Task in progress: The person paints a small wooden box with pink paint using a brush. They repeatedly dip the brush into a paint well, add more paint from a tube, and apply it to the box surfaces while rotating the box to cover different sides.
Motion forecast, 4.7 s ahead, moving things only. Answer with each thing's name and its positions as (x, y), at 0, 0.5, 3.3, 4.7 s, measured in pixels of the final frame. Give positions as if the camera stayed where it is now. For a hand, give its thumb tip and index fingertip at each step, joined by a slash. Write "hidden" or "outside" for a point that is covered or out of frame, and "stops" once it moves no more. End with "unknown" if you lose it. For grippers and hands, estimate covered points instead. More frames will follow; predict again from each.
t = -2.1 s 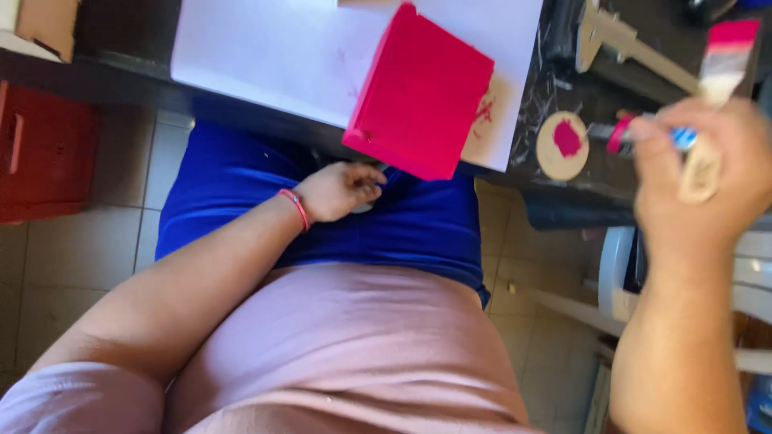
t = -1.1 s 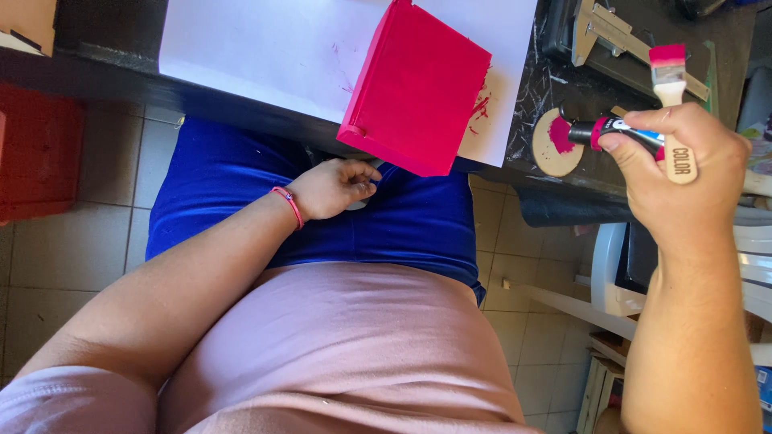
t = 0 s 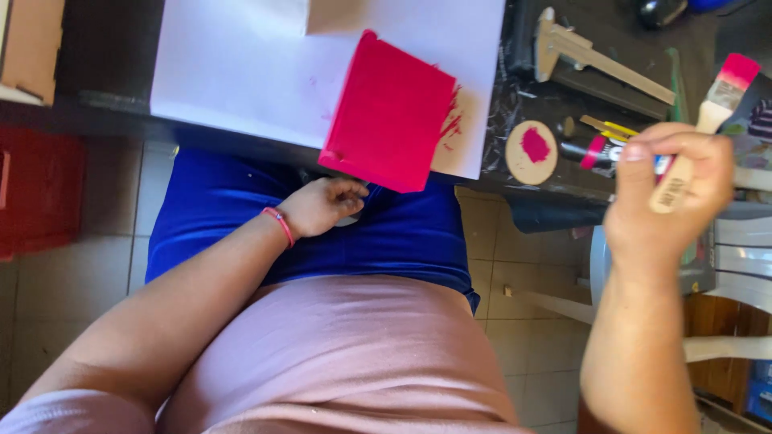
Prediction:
wooden-handled paintbrush: (706, 130) (721, 209) (107, 203) (234, 192)
pink paint bottle with black nozzle: (621, 157) (629, 204) (699, 138) (586, 157)
left hand: (361, 204)/(367, 196) (441, 254)/(458, 235) (213, 255)/(234, 258) (302, 246)/(308, 233)
right hand: (638, 137)/(663, 150) (629, 216)/(665, 218) (740, 151)/(704, 141) (579, 153)/(622, 136)

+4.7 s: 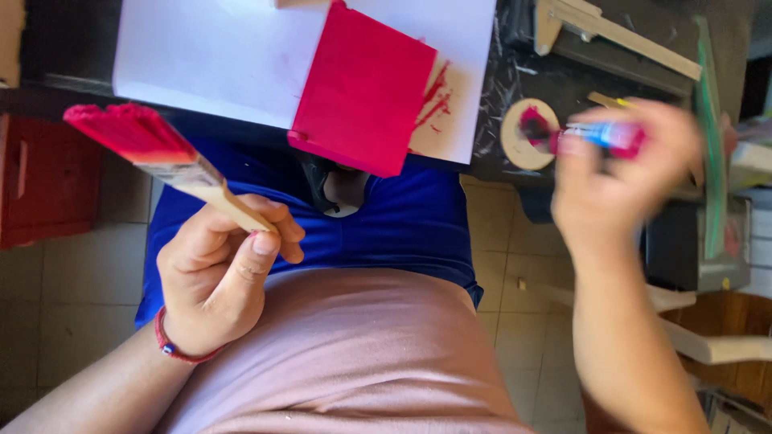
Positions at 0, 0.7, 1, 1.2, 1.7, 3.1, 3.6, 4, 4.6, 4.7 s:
wooden-handled paintbrush: (193, 178) (212, 182) (211, 186) (216, 187) (219, 191) (514, 226) (514, 201) (550, 205) (555, 261) (575, 230)
pink paint bottle with black nozzle: (591, 139) (587, 141) (616, 144) (638, 121) (608, 116) (705, 153) (670, 150) hidden hidden hidden
left hand: (268, 236)/(279, 223) (270, 238)/(282, 236) (268, 241)/(277, 236) (272, 243)/(283, 227) (273, 248)/(285, 229) (470, 283)/(477, 270) (491, 275)/(497, 254) (510, 283)/(521, 256) (395, 271)/(403, 251) (329, 226)/(324, 215)
right hand: (583, 134)/(632, 114) (578, 145)/(626, 122) (612, 147)/(667, 124) (632, 120)/(671, 93) (605, 102)/(634, 98) (671, 175)/(698, 139) (653, 160)/(653, 141) (563, 230)/(558, 242) (492, 253)/(544, 256) (533, 261)/(561, 255)

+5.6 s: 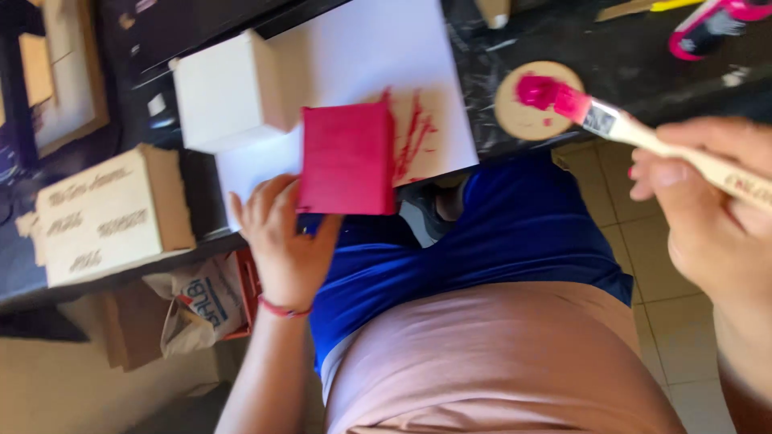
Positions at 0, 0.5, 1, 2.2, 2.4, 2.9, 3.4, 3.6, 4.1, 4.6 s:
pink painted wooden box: (347, 158) (347, 158) (347, 158) (339, 163) (338, 162) (349, 167) (360, 169) stops
wooden-handled paintbrush: (651, 140) (625, 117) (441, 88) (448, 125) (449, 130) (494, 201) (539, 242) (620, 231) (635, 230) (673, 191)
left hand: (342, 208)/(308, 185) (336, 213)/(303, 182) (361, 289)/(347, 265) (320, 266)/(285, 216) (318, 270)/(281, 214) (309, 241)/(274, 185) (287, 225)/(267, 169) (269, 226)/(254, 170) (329, 257)/(317, 176) (358, 262)/(339, 179)
right hand: (668, 164)/(663, 135) (604, 117)/(595, 109) (396, 62)/(396, 76) (441, 131)/(382, 103) (434, 117)/(383, 93) (475, 174)/(427, 134) (523, 221)/(483, 164) (651, 216)/(614, 146) (689, 212)/(678, 211) (675, 185)/(680, 164)

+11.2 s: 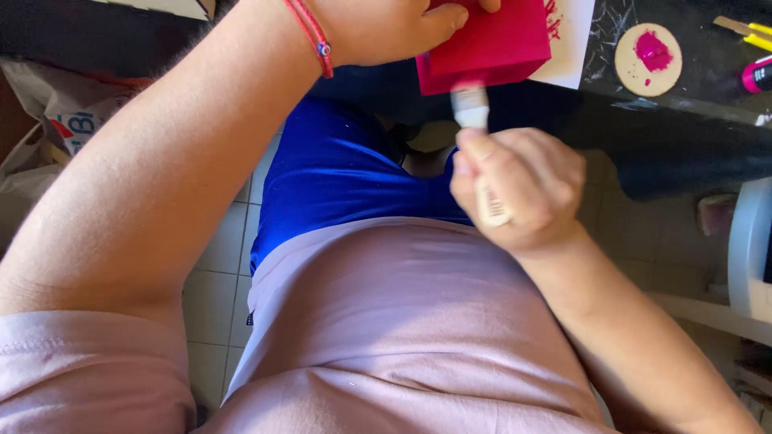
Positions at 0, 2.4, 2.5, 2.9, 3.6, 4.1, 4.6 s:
wooden-handled paintbrush: (480, 147) (759, 95) (764, 88) (732, 90) outside (646, 141) (497, 154)
right hand: (465, 154)/(467, 134) (758, 100)/(759, 83) (753, 85)/(752, 73) (727, 90)/(719, 81) outside (652, 193)/(667, 131) (499, 189)/(480, 183)

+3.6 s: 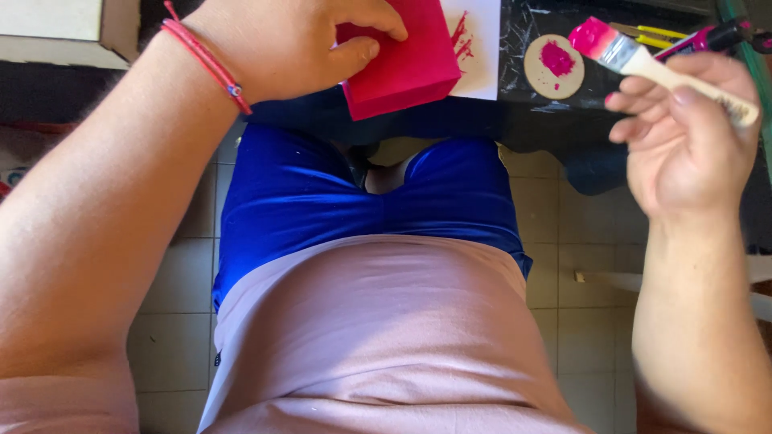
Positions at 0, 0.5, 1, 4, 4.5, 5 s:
wooden-handled paintbrush: (659, 72) (552, 141) (434, 165) (421, 167) stops
right hand: (672, 90)/(672, 65) (565, 186)/(567, 130) (440, 197)/(423, 193) (426, 178)/(435, 206) (425, 181)/(435, 205) (429, 184)/(439, 208)

